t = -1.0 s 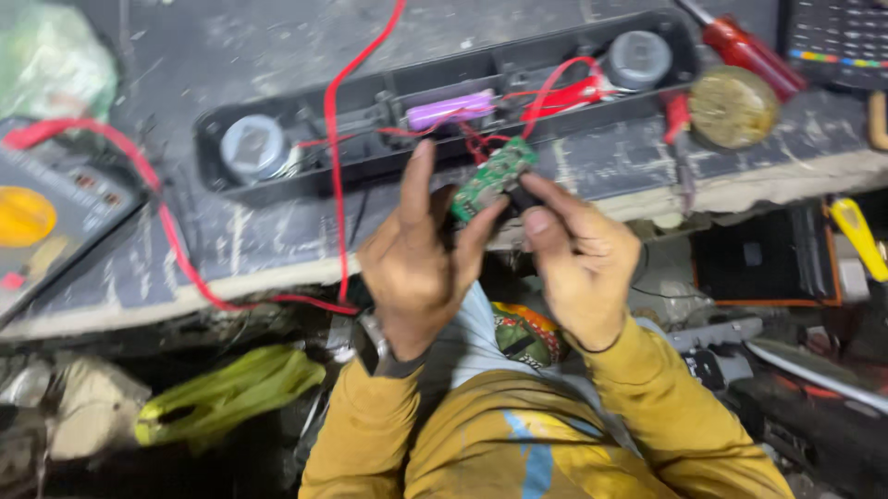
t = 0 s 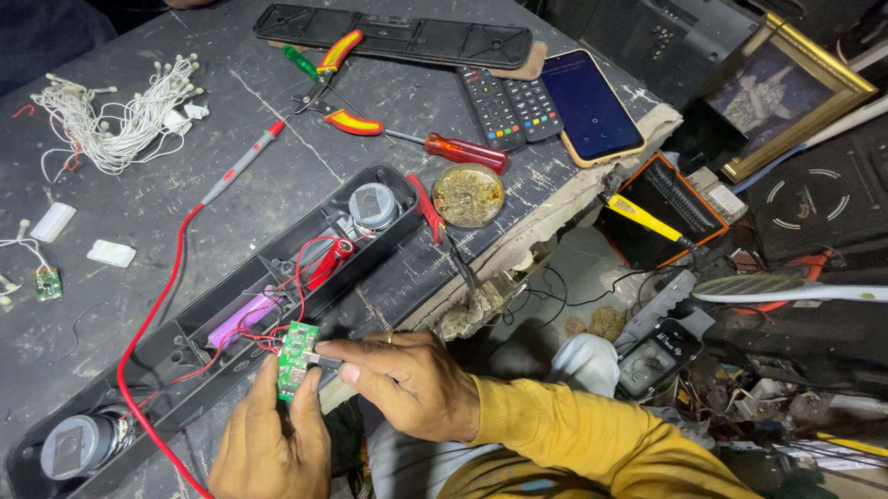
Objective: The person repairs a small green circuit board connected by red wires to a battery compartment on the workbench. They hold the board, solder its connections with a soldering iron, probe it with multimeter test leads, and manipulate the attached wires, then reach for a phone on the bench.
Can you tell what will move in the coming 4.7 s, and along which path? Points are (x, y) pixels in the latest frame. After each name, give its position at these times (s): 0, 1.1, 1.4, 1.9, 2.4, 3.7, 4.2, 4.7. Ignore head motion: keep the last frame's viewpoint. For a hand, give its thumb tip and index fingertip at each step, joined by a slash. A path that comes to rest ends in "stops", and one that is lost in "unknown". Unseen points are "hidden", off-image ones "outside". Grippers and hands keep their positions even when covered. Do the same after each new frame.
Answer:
small green circuit board with red wires: (296, 360) (306, 335) (307, 342) (305, 341) (307, 337) (301, 339) stops
black USB charging cable: (329, 363) (344, 340) (341, 346) stops
left hand: (312, 375)/(271, 358) (318, 365)/(259, 355) (320, 372)/(265, 359) (319, 376)/(266, 361) (316, 372)/(264, 361) (312, 373)/(253, 364) stops
right hand: (349, 373)/(325, 346) (360, 356)/(354, 328) (355, 357)/(347, 335) (355, 355)/(348, 330) (352, 352)/(338, 325) (366, 350)/(367, 315) (360, 360)/(360, 345) (361, 361)/(360, 343)

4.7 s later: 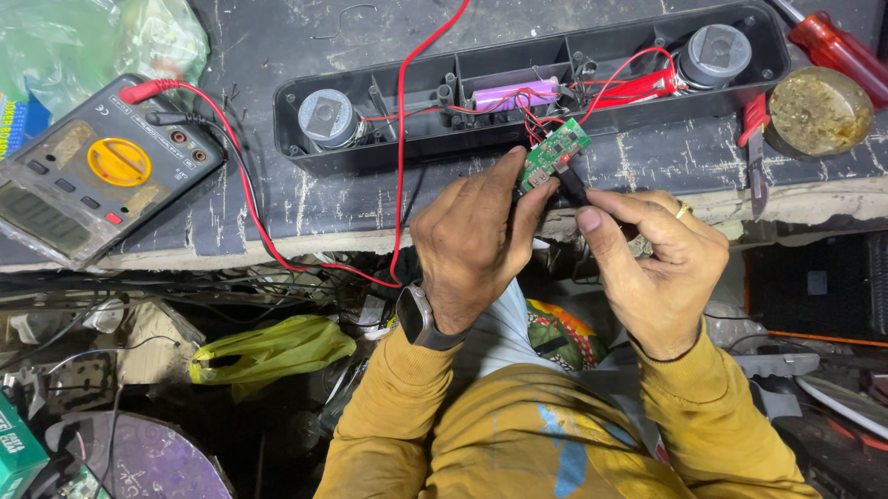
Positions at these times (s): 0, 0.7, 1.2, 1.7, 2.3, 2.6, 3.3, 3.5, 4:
small green circuit board with red wires: (552, 154) (550, 157) (552, 149) (546, 141) (549, 147) (549, 169) (507, 182) stops
black USB charging cable: (573, 186) (569, 185) (572, 175) (567, 161) (578, 188) (601, 304) hidden hidden hidden
left hand: (545, 186)/(517, 147) (542, 192)/(516, 153) (548, 187)/(520, 153) (545, 178)/(507, 142) (538, 184)/(518, 140) (546, 192)/(515, 144) (493, 203)/(465, 179) (485, 202)/(457, 174) (485, 198)/(459, 172)
right hand: (587, 213)/(598, 196) (588, 210)/(598, 190) (587, 185)/(606, 146) (571, 171)/(594, 129) (576, 205)/(599, 141) (617, 321)/(610, 283) outside (761, 393)/(788, 395) outside

